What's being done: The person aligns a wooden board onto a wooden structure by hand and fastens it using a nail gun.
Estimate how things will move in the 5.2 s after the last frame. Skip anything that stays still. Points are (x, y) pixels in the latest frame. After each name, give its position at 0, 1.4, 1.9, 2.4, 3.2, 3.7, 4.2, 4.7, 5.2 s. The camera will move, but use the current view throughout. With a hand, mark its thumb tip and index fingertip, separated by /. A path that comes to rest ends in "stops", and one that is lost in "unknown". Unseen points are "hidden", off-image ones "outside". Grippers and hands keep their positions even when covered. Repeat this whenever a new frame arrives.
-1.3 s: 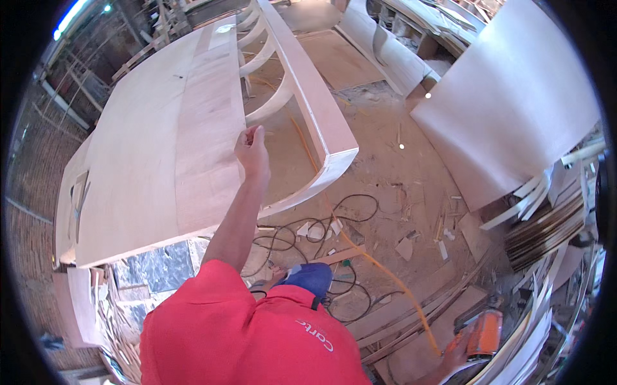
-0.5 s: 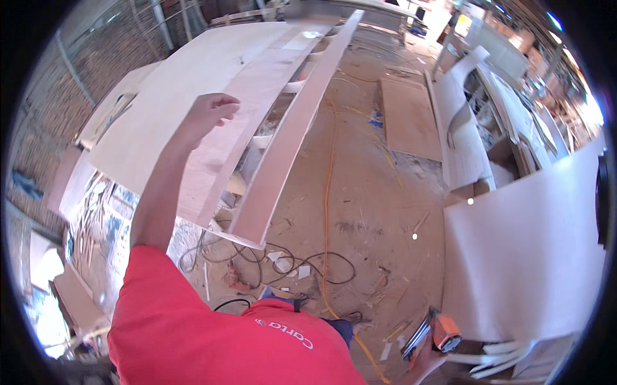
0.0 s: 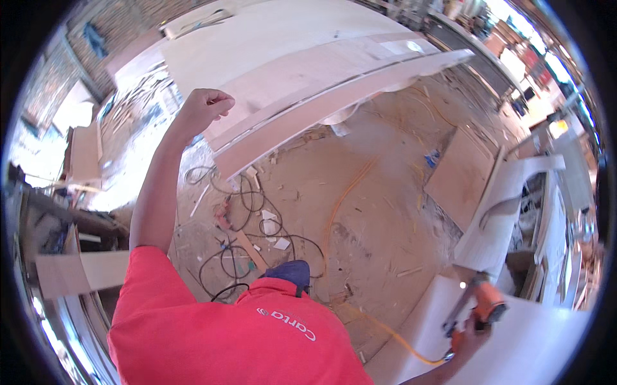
orange pneumatic nail gun: (485, 302) (318, 19) (290, 69) (276, 77) (279, 86) (278, 87) (278, 88) (287, 87) (288, 87)
long narrow plywood board: (323, 106) (352, 96) (344, 100) (339, 101) (341, 104) (342, 105) (345, 106) stops
left hand: (232, 103)/(232, 104) (292, 140)/(284, 118) (298, 136)/(290, 118) (282, 129)/(284, 138) (282, 126)/(279, 143) (282, 128)/(277, 143) (282, 129)/(277, 146) (277, 132)/(271, 150) (277, 134)/(270, 152)
right hand: (471, 316)/(477, 314) (338, 25)/(325, 18) (309, 71)/(301, 72) (293, 77)/(287, 80) (302, 85)/(289, 89) (301, 87)/(287, 90) (302, 85)/(289, 88) (313, 82)/(298, 85) (312, 82)/(299, 85)

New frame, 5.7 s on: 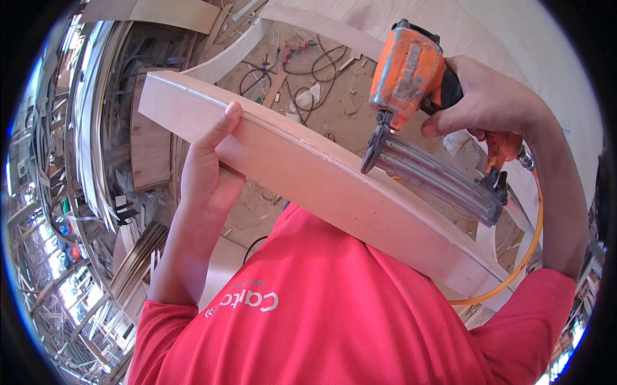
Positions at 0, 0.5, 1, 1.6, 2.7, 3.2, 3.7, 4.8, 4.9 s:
orange pneumatic nail gun: (408, 82) (409, 82) (559, 159) (575, 245) (570, 218) (565, 220) (571, 208) (534, 200) (534, 201)
long narrow plywood board: (357, 202) (353, 203) (428, 245) (510, 311) (498, 282) (499, 283) (505, 279) stops
left hand: (231, 106)/(233, 102) (231, 106)/(234, 101) (221, 135)/(241, 128) (504, 308)/(500, 285) (492, 263)/(488, 240) (487, 248)/(485, 232) (491, 262)/(491, 240) (486, 259)/(484, 240) (487, 259)/(485, 240)
right hand: (430, 130)/(427, 100) (434, 131)/(433, 104) (547, 191)/(562, 162) (565, 264)/(574, 249) (564, 237)/(569, 225) (565, 233)/(565, 223) (565, 223)/(569, 211) (537, 244)/(535, 206) (537, 244)/(535, 206)

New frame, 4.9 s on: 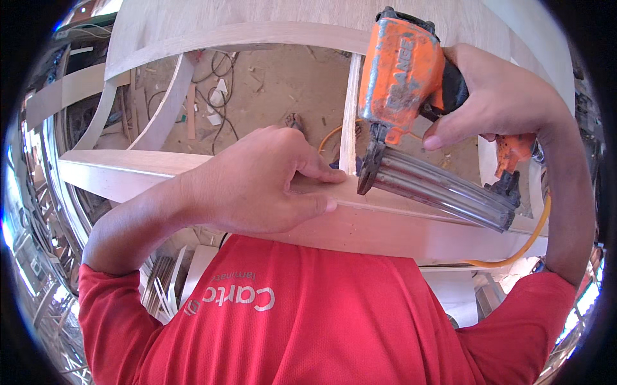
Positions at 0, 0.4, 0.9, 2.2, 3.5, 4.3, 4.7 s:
orange pneumatic nail gun: (402, 81) (400, 83) (399, 84) (392, 82) (402, 82) (422, 59) (399, 47)
long narrow plywood board: (386, 231) (388, 232) (389, 232) (387, 231) (389, 234) (285, 227) (261, 225)
left hand: (317, 206)/(325, 176) (318, 208)/(328, 176) (318, 207)/(327, 176) (314, 205)/(311, 173) (320, 209)/(318, 175) (230, 202)/(239, 151) (223, 194)/(228, 163)
right hand: (438, 152)/(426, 91) (440, 151)/(425, 97) (441, 149)/(423, 99) (426, 134)/(417, 89) (437, 139)/(424, 89) (443, 114)/(442, 77) (422, 115)/(428, 72)

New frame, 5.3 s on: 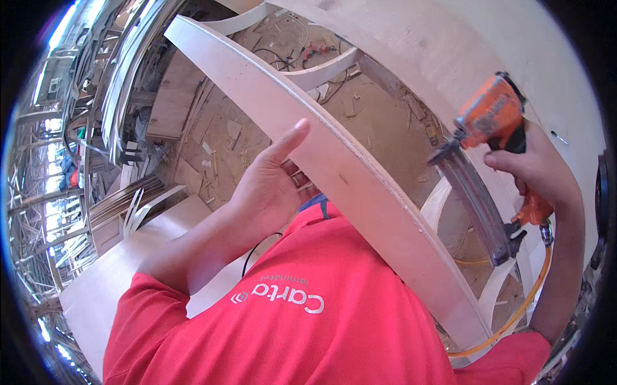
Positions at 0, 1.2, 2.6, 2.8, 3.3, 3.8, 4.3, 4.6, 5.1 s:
orange pneumatic nail gun: (492, 120) (445, 98) (458, 121) (456, 120) (455, 122) (477, 142) (478, 159) (477, 161) (490, 171)
long narrow plywood board: (342, 181) (350, 193) (354, 189) (352, 187) (352, 184) (345, 192) (351, 200) stops
left hand: (305, 127)/(316, 142) (338, 134)/(334, 129) (342, 176)/(348, 163) (342, 186)/(346, 173) (342, 189)/(348, 165) (339, 211)/(346, 174) (342, 220)/(350, 179) stops
right hand: (491, 157)/(492, 137) (453, 142)/(450, 118) (468, 171)/(473, 143) (465, 170)/(470, 143) (467, 173)/(470, 141) (483, 187)/(489, 161) (482, 207)/(485, 183) (482, 207)/(484, 184) (491, 216)/(499, 194)

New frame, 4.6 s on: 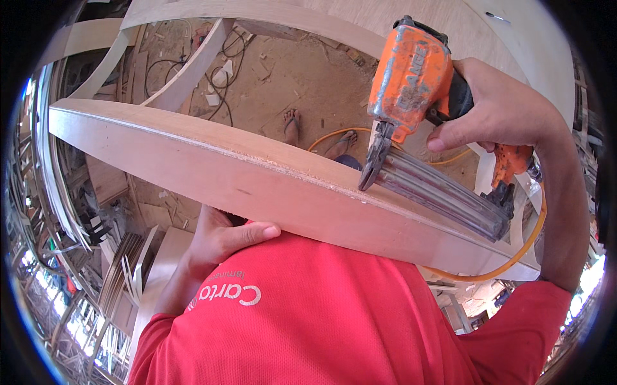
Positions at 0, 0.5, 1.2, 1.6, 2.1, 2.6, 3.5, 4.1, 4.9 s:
orange pneumatic nail gun: (411, 85) (433, 90) (433, 96) (439, 50) (270, 12) (271, 23) (273, 25) (235, 18) (250, 21)
long narrow plywood board: (275, 200) (279, 198) (269, 197) (211, 176) (207, 184) (213, 190) (207, 192) (188, 184) (216, 183)
left hand: (276, 229)/(266, 174) (272, 227)/(264, 176) (271, 229)/(265, 174) (168, 218)/(180, 217) (139, 147)/(159, 133) (147, 143)/(162, 133) (141, 141)/(156, 129) (113, 192)/(123, 186) (89, 165)/(83, 155)
right hand: (437, 145)/(431, 109) (453, 149)/(455, 112) (458, 160)/(458, 115) (453, 108)/(454, 69) (291, 63)/(321, 21) (294, 80)/(306, 36) (298, 75)/(312, 36) (251, 71)/(278, 33) (268, 68)/(292, 34)

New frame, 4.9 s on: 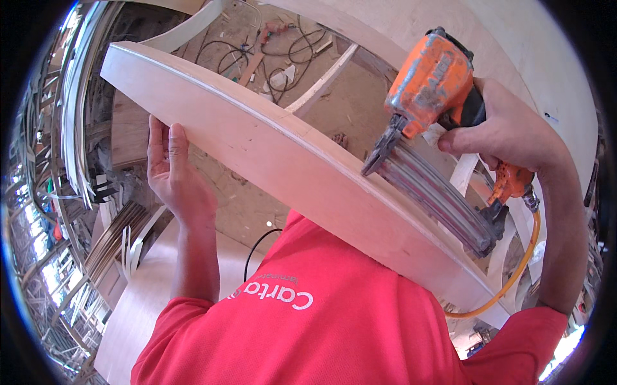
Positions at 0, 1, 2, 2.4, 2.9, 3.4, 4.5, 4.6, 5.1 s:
orange pneumatic nail gun: (431, 90) (410, 71) (394, 56) (508, 120) (555, 308) (530, 325) (561, 283) (561, 282) (560, 270)
long narrow plywood board: (328, 197) (326, 195) (329, 190) (367, 225) (415, 213) (415, 213) (430, 264) (427, 268) (423, 282)
left hand: (174, 128)/(159, 113) (182, 133)/(164, 115) (181, 134)/(165, 114) (169, 129)/(159, 112) (169, 183)/(153, 163) (435, 309)/(437, 292) (499, 303)/(500, 287) (497, 304)/(495, 288) (497, 311)/(496, 297)
right hand: (445, 144)/(448, 114) (426, 125)/(428, 97) (410, 106)/(413, 79) (516, 193)/(517, 130) (539, 315)/(550, 313) (516, 333)/(528, 328) (551, 295)/(559, 284) (552, 295)/(560, 283) (551, 286)/(560, 273)

